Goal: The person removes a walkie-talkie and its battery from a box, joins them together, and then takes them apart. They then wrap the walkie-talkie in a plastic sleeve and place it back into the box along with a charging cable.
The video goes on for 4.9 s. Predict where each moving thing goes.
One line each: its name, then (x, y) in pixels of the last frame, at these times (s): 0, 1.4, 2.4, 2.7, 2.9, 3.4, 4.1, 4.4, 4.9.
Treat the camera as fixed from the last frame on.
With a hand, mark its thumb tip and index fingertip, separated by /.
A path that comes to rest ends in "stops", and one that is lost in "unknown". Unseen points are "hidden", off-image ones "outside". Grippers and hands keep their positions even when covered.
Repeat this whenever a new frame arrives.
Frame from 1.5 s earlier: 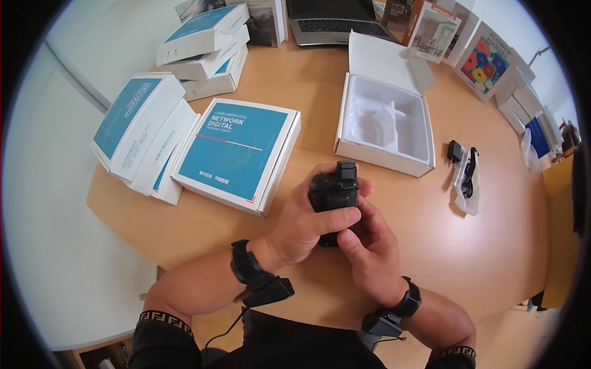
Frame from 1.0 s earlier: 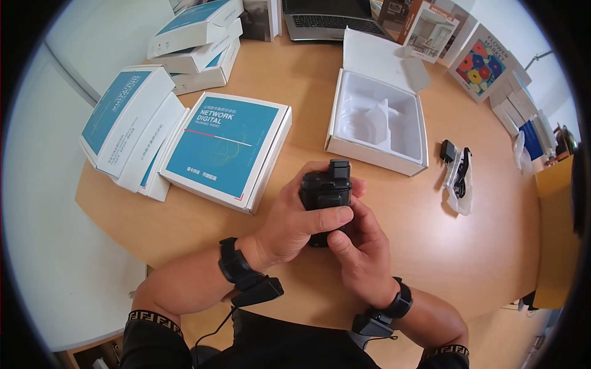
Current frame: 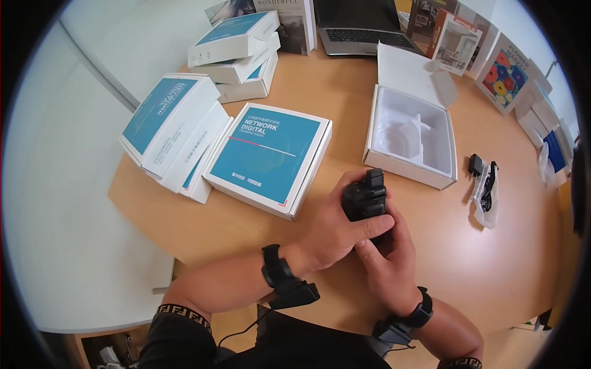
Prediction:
black battery pack: (369, 214) (397, 211) (384, 219) (384, 221) (384, 221) (371, 219) (367, 219) (366, 221) (373, 215)
left hand: (386, 220)/(377, 177) (329, 167)/(367, 166) (368, 194)/(377, 167) (393, 224)/(386, 176) (389, 221)/(384, 178) (376, 206)/(375, 171) (373, 201)/(375, 176) (368, 199)/(372, 179) (358, 192)/(382, 176)
right hand: (359, 239)/(379, 198) (415, 203)/(390, 193) (377, 233)/(390, 189) (365, 244)/(392, 190) (370, 242)/(391, 191) (373, 242)/(384, 195) (367, 245)/(383, 198) (364, 246)/(383, 199) (382, 232)/(390, 189)

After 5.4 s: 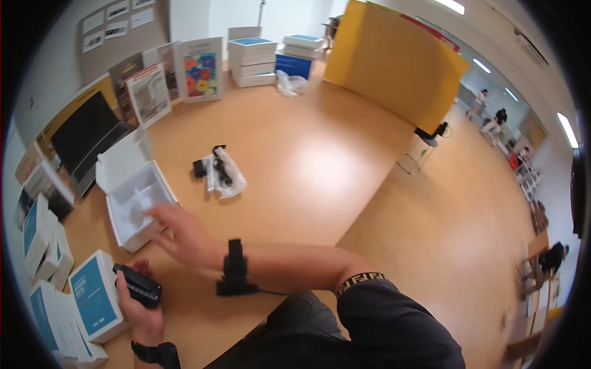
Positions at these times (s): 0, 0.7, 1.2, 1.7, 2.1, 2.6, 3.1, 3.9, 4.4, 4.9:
black charger with cable and wrapped antenna: (213, 168) hidden hidden (201, 160) (214, 157) (220, 171) (220, 179) (229, 179) (247, 144) (246, 147)
left hand: (117, 272)/(129, 265) (124, 272)/(137, 265) stops
right hand: (156, 238)/(149, 214) (199, 175)/(201, 163) (198, 174)/(197, 168) (204, 166)/(202, 160) (217, 155)/(215, 150) (224, 173)/(219, 164) (223, 179)/(217, 170) (234, 187)/(226, 173) (250, 148)/(246, 138) (246, 153)/(250, 138)

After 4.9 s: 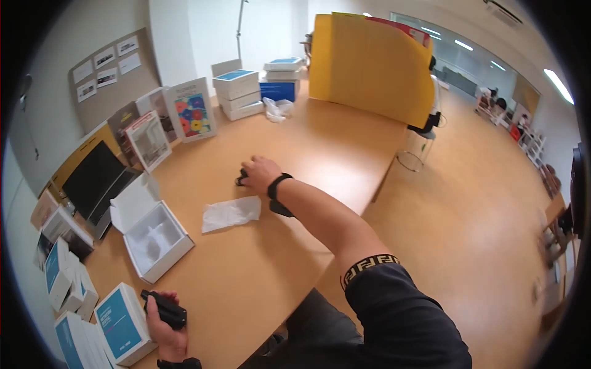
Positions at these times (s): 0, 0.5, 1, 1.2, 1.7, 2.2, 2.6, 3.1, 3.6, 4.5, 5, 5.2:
black walkie-talkie: (166, 310) (165, 309) (170, 311) (172, 311) (171, 312) (171, 313) (169, 312) (146, 307) (148, 303) (161, 301) stops
black battery pack: (171, 315) (170, 314) (176, 317) (178, 317) (177, 318) (175, 319) (174, 317) (151, 313) (153, 310) hidden hidden hidden
black charger with cable and wrapped antenna: (243, 177) (256, 180) stops
translucent white plastic sleeve: (232, 213) (235, 212) (167, 272) (159, 284) (161, 278) (164, 275) (159, 277) (159, 288) (163, 292) (175, 278) (173, 280) (173, 283)
left hand: (148, 297)/(156, 291) (146, 298)/(157, 292) (153, 305)/(163, 290) (157, 302)/(168, 289) (160, 305)/(168, 287) (155, 306)/(168, 288) (156, 300)/(166, 286) (122, 308)/(132, 286) (122, 312)/(136, 285) (149, 310)/(155, 285) (152, 302)/(156, 286) (150, 302)/(156, 287)
right hand: (244, 183)/(245, 168) (214, 221)/(216, 218) (187, 274)/(176, 276) (179, 285)/(175, 283) (183, 275)/(183, 271) (187, 273)/(185, 271) (186, 280)/(184, 277) (184, 286)/(183, 281) (181, 305)/(178, 299) (180, 319)/(165, 296) (186, 308)/(155, 298) (179, 306)/(155, 287)

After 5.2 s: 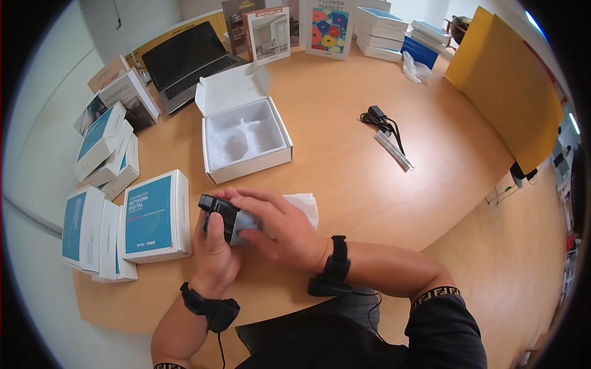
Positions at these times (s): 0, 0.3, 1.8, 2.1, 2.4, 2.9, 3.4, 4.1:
black walkie-talkie: (227, 221) (228, 219) (259, 210) (258, 224) (255, 245) (239, 230) (244, 232) (235, 226)
translucent white plastic sleeve: (282, 212) (269, 214) (265, 234) (263, 234) (256, 246) (239, 230) (245, 230) (233, 214)
left hand: (212, 213)/(225, 195) (214, 212)/(219, 193) (264, 239)/(277, 231) (263, 236)/(274, 225) (259, 233)/(270, 220) (211, 211)/(228, 203) (223, 223)/(231, 198) (204, 219)/(222, 187)
right hand: (250, 232)/(233, 200) (246, 234)/(241, 203) (270, 193)/(256, 179) (267, 197)/(254, 199) (255, 212)/(246, 214) (248, 227)/(246, 195) (252, 258)/(250, 176) (230, 236)/(223, 205)

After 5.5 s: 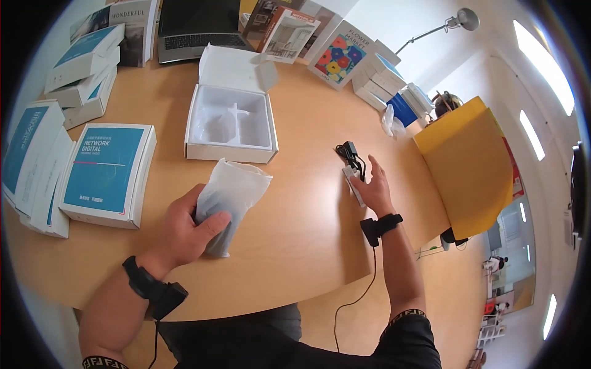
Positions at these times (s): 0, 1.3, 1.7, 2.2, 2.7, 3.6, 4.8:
black walkie-talkie: (220, 218) (222, 221) (220, 215) (214, 220) (217, 219) (214, 219) (201, 192)
black charger with cable and wrapped antenna: (351, 161) (337, 132) (246, 64) (218, 78) (219, 95) (217, 101) (218, 101)
translucent white plastic sleeve: (228, 203) (231, 206) (229, 203) (223, 205) (226, 204) (223, 204) (211, 180)
left hand: (227, 214)/(225, 198) (230, 218)/(227, 207) (228, 216)/(226, 208) (225, 216)/(222, 210) (228, 218)/(220, 212) (224, 216)/(219, 211) (220, 205)/(208, 176)
right hand: (353, 179)/(372, 157) (333, 138)/(332, 124) (247, 72)/(237, 55) (218, 87)/(210, 71) (225, 104)/(217, 93) (236, 99)/(230, 94) (208, 202)/(217, 147)

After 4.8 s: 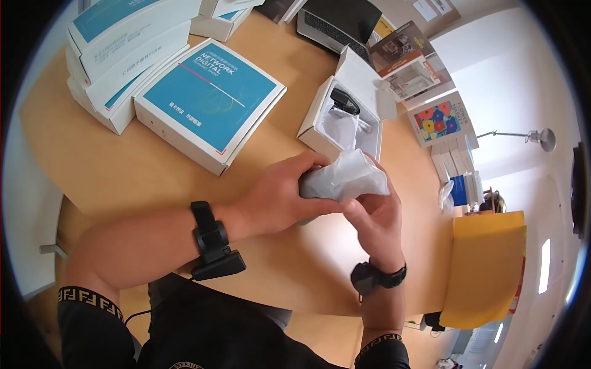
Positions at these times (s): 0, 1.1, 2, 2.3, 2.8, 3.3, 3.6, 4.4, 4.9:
black walkie-talkie: (325, 184) (336, 204) (321, 192) (324, 196) (334, 191) (375, 144) (365, 146) stops
translucent white plastic sleeve: (342, 180) (337, 202) (323, 188) (325, 193) (336, 190) (375, 144) (365, 146) stops
left hand: (342, 207)/(328, 170) (328, 235)/(341, 183) (336, 221)/(317, 183) (332, 228)/(309, 188) (338, 225)/(312, 190) (337, 203)/(314, 178) (336, 201)/(314, 179) (335, 197)/(314, 178) (337, 196)/(316, 177)
right hand: (347, 203)/(358, 154) (347, 179)/(340, 176) (321, 199)/(320, 180) (322, 206)/(328, 173) (352, 190)/(358, 167) (387, 135)/(388, 129) (376, 135)/(377, 133) (383, 121)/(383, 110) (377, 126)/(381, 117)

